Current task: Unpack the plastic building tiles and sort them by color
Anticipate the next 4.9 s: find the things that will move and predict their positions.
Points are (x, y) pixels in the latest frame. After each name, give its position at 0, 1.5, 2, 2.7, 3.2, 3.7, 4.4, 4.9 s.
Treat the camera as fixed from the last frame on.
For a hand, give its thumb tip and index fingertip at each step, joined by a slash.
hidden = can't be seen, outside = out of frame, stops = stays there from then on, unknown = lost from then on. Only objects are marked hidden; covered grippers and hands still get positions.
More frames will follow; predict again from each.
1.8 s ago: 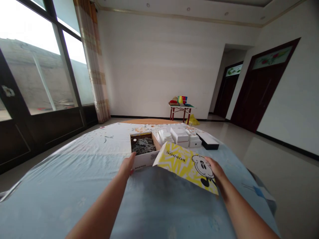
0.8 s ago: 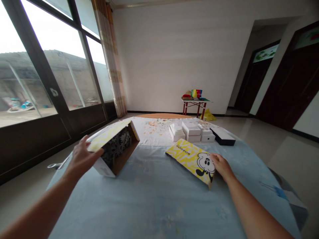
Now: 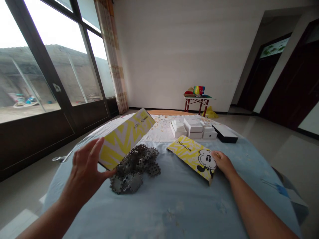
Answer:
open cardboard shoebox: (126, 139) (102, 136) stops
yellow cartoon shoebox lid: (193, 156) (174, 137) (106, 125) (103, 129) stops
shallow white box: (178, 131) (178, 131) (178, 131) (178, 131) (177, 132) (174, 148) (173, 153) (175, 153)
white molded box insert: (178, 126) (178, 126) (178, 126) (178, 126) (177, 126) (176, 141) (175, 144) (195, 141)
right hand: (212, 153)/(211, 153) (190, 139)/(190, 138) (120, 118)/(122, 120) (174, 132)/(180, 127) (174, 133)/(185, 128) (179, 152)/(187, 137) (181, 153)/(186, 139) (198, 148)/(207, 140)

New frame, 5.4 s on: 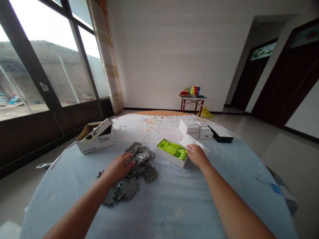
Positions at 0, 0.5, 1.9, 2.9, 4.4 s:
gray plastic tiles: (130, 173) (134, 175) (126, 191) stops
shallow white box: (172, 155) (173, 156) (138, 143) (169, 144) (168, 148)
white molded box insert: (193, 143) (193, 149) (193, 149) (193, 149) (168, 141)
lime green plastic tiles: (172, 150) (173, 151) (132, 155) (130, 169) (130, 169)
left hand: (134, 161)/(135, 155) (157, 183)/(159, 168) (105, 159)/(107, 159) (118, 158)/(119, 153) (116, 159)/(117, 156)
right hand: (188, 149)/(187, 147) (188, 152)/(187, 150) (143, 155)/(147, 141) (175, 143)/(176, 144) (170, 146)/(173, 134)

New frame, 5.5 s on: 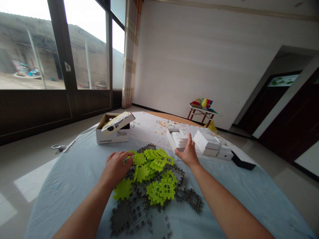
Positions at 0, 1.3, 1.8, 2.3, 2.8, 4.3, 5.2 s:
shallow white box: (178, 143) (141, 136) stops
white molded box insert: (180, 139) (140, 132) stops
white rectangular box: (207, 148) (205, 146) (201, 148) (190, 165) (191, 164) (172, 145) (188, 140)
white box lid: (207, 139) (206, 138) (204, 140) (194, 156) (216, 152) (226, 169) hidden
red plastic tiles: hidden hidden hidden hidden (192, 157) (162, 163) (158, 180)
left hand: (133, 157)/(134, 156) (127, 158)/(127, 157) (127, 158)/(127, 158) (127, 157)/(126, 156) (126, 157)/(125, 156) (131, 159)/(129, 158) (132, 159)/(131, 158)
right hand: (176, 150)/(190, 134) (205, 144)/(219, 140) (205, 149)/(215, 143) (207, 171)/(209, 153) (221, 166)/(233, 155) (187, 165)/(178, 149) (197, 153)/(195, 136)

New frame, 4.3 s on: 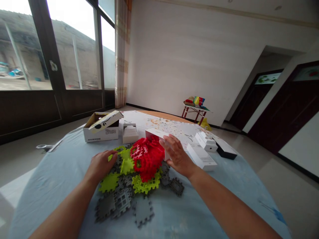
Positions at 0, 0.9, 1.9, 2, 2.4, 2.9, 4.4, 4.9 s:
white rectangular box: (157, 139) (172, 134) (147, 133) stops
white box lid: (201, 157) hidden (195, 156) (197, 157) (185, 143) (148, 126) stops
red plastic tiles: (148, 157) (144, 175) stops
small white box: (206, 143) (206, 143) (206, 143) (206, 143) (206, 143) (206, 143) (197, 149) (193, 156)
white insert with cutouts: (206, 138) (206, 138) (206, 138) (206, 138) (206, 138) (206, 138) (197, 144) (191, 149)
right hand: (171, 157)/(160, 142) (181, 146)/(178, 130) (187, 153)/(192, 144) (196, 160)/(202, 150) (188, 152)/(192, 141) (148, 132)/(156, 120) (199, 157)/(210, 147) (197, 159)/(205, 149)

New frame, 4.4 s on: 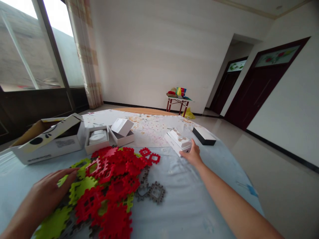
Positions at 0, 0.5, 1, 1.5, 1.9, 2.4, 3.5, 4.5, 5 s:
small white box: (177, 145) (171, 157) (151, 171) (151, 171) (151, 171) (167, 162) (75, 188) (161, 133) (151, 134)
white insert with cutouts: (178, 138) (172, 148) (136, 138) (146, 132) (143, 144) (143, 149) stops
blue plastic tiles: hidden hidden (174, 152) (174, 152) (174, 152) (172, 150) (122, 160) (129, 181) (129, 181)
left hand: (77, 174)/(78, 172) (74, 175)/(75, 173) (74, 174)/(78, 172) (73, 174)/(77, 172) (74, 174)/(77, 172) (76, 174)/(78, 172) (87, 175)/(94, 168) (91, 176)/(95, 166) (91, 176)/(94, 166)
right hand: (181, 152)/(192, 139) (178, 155)/(186, 143) (151, 147)/(160, 131) (157, 138)/(166, 128) (154, 146)/(159, 134) (178, 163)/(186, 147) (144, 169)/(135, 148) (167, 142)/(181, 124) (155, 138)/(163, 129)

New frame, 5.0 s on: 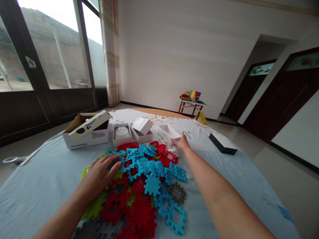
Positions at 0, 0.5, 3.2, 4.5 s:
white insert with cutouts: (171, 148) (171, 149) (168, 132) (168, 132)
black box: (223, 146) (223, 146) (200, 142) (177, 159)
flat white cardboard cover: (224, 141) (224, 141) (201, 136) (154, 144)
right hand: (173, 139)/(180, 131) (168, 153)/(171, 147) (206, 152)/(221, 138) (175, 170)/(186, 143)

